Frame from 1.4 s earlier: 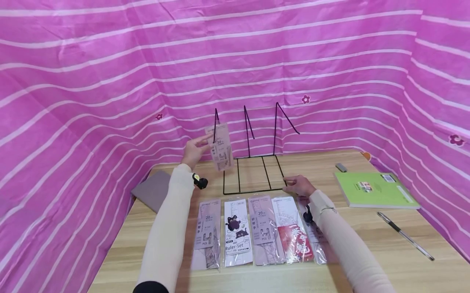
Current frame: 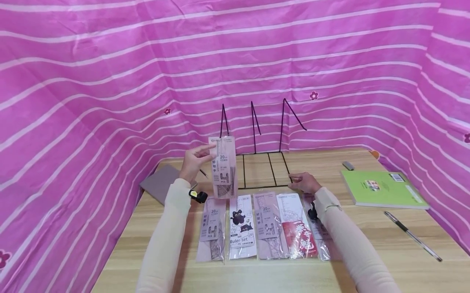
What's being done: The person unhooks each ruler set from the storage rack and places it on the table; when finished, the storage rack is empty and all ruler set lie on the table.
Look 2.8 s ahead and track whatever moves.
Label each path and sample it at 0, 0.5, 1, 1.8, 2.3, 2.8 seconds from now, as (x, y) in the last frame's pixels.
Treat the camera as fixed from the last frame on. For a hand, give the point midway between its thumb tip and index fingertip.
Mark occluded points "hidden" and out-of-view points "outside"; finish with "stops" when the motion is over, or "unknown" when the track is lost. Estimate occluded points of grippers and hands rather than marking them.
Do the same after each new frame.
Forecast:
pink ruler set in clear plastic sleeve: (224, 168) (223, 176) (216, 198) (183, 235) (183, 230) (185, 231)
left hand: (213, 150) (211, 158) (205, 175) (176, 212) stops

